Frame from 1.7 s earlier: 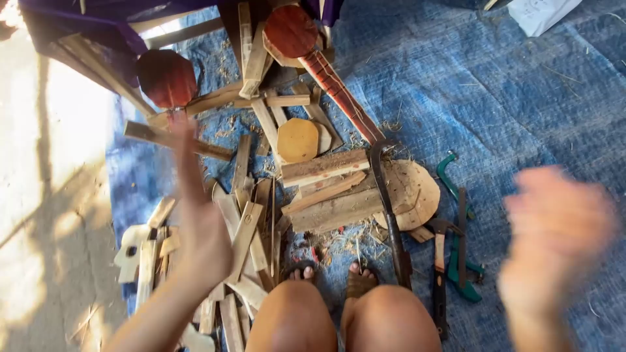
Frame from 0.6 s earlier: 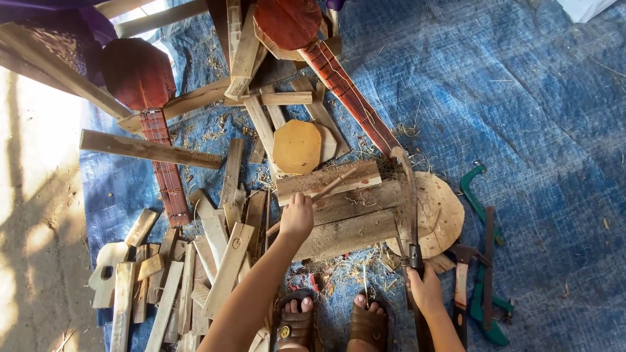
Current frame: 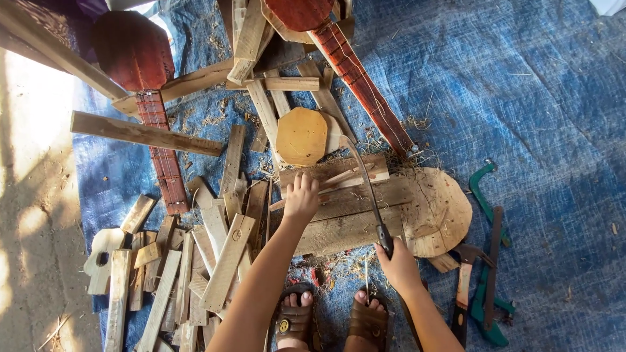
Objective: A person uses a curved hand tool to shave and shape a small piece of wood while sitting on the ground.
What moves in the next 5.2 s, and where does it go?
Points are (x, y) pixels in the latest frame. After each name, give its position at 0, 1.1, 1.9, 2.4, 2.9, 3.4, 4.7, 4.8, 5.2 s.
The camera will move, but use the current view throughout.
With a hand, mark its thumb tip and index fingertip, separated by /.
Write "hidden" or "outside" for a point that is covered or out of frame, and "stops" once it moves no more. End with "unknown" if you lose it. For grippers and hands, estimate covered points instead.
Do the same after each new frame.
curved billhook with long dark handle: (383, 235) (385, 219) (372, 230) (375, 222) (377, 219) (374, 219) (387, 209) (375, 219) (375, 221)
right hand: (377, 247)/(384, 251) (374, 230)/(388, 236) (369, 239)/(377, 247) (364, 232)/(374, 241) (369, 228)/(379, 238) (363, 232)/(377, 243) (371, 218)/(389, 224) (365, 226)/(380, 232) (359, 232)/(374, 247)

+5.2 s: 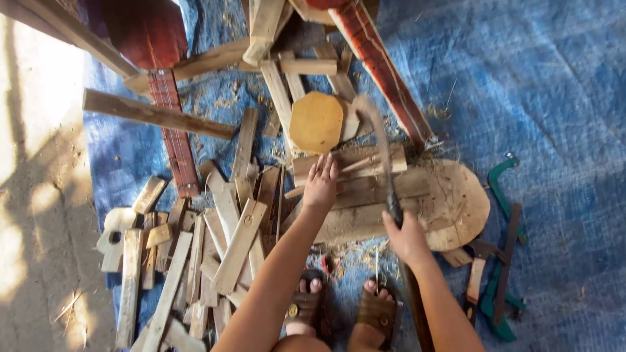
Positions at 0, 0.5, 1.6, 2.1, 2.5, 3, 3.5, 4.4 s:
curved billhook with long dark handle: (394, 205) (385, 204) (407, 203) (387, 214) (398, 204) (390, 208) (389, 212) (390, 219)
right hand: (380, 216)/(393, 231) (385, 222)/(394, 232) (392, 209)/(405, 222) (381, 217)/(386, 230) (384, 209)/(398, 217) (383, 216)/(390, 225) (381, 220)/(390, 232) (386, 229)/(393, 239)

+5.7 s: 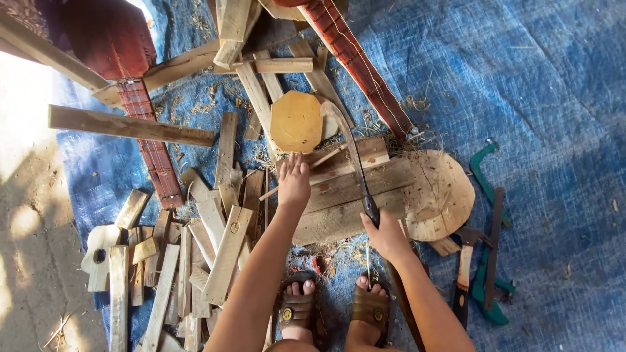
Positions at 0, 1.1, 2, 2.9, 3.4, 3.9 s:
curved billhook with long dark handle: (371, 207) (371, 196) (366, 207) (383, 197) (367, 209) (365, 209)
right hand: (365, 211)/(371, 227) (363, 202)/(372, 212) (363, 217)/(372, 228) (373, 204)/(384, 209) (363, 219)/(372, 229) (362, 219)/(370, 227)

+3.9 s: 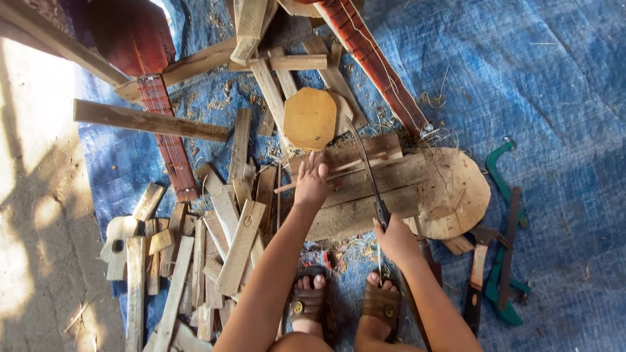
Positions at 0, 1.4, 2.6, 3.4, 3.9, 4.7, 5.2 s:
curved billhook with long dark handle: (382, 211) (380, 211) (430, 246) (501, 290) (495, 308) (429, 294) (429, 294)
thin wood strip with tapered tip: (330, 172) (329, 171) (329, 183) (339, 203) stops
flat wood slat with circle mark: (240, 248) (240, 248) (240, 248) (240, 248) (247, 251) (239, 260) (312, 254)
left hand: (322, 178)/(323, 172) (321, 177)/(322, 172) (326, 190)/(324, 188) (274, 266)/(256, 240) (261, 279)/(230, 253) (249, 280)/(246, 281) (327, 290)/(301, 274)
right hand: (380, 221)/(388, 230) (379, 222)/(390, 232) (427, 243)/(431, 250) (452, 277)/(465, 284) (447, 276)/(460, 282) (425, 271)/(435, 258) (420, 262)/(433, 268)

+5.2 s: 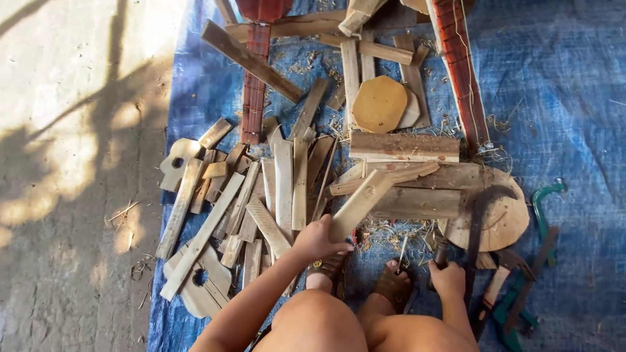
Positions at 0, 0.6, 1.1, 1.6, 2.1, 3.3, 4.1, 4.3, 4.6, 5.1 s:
flat wood slat with circle mark: (354, 211) (373, 216) (373, 218) (376, 219) (380, 219) (391, 206) (382, 203) stops
chisel with dark wooden handle: (441, 252) (420, 247) (432, 240) (424, 219) (427, 218) (432, 232) (423, 215) (414, 209) (423, 221) (422, 220)
left hand: (350, 252)/(329, 232) (357, 246)/(346, 230) (359, 248)/(347, 229) (368, 251)/(349, 234) (371, 251)/(351, 234) (374, 237)/(383, 198) (366, 249)/(384, 203) (362, 250)/(384, 203) (361, 240)/(388, 204) (364, 229)/(391, 205)
right hand: (431, 262)/(441, 271) (435, 277)/(439, 253) (448, 256)/(445, 246) (449, 241)/(444, 215) (450, 219)/(453, 215) (440, 249)/(454, 246) (443, 222)/(446, 222) (435, 216)/(442, 222) (431, 241)/(442, 248) (428, 236)/(439, 240)

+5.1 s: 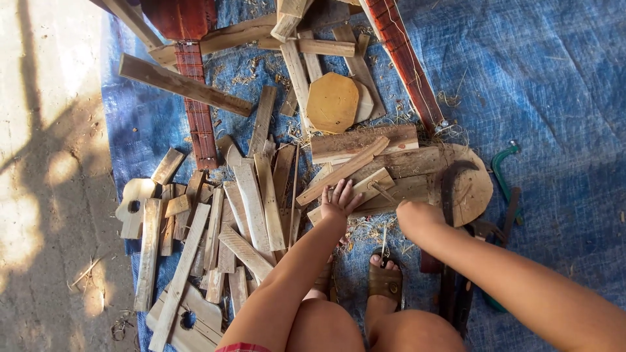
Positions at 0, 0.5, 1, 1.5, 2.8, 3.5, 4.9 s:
chisel with dark wooden handle: (394, 200) (389, 209) (392, 217) (400, 200) (398, 198) (399, 203) (393, 212)
left hand: (340, 224)/(362, 194) (349, 241)/(355, 189) (346, 240)/(355, 187) (340, 221)/(360, 190) (346, 221)/(362, 193) (345, 211)/(363, 190) (345, 211)/(359, 190)
right hand: (402, 216)/(413, 217) (388, 217)/(397, 225) (393, 225)/(402, 226) (408, 215)/(418, 205) (405, 206)/(416, 222) (408, 213)/(418, 214) (391, 216)/(401, 224)

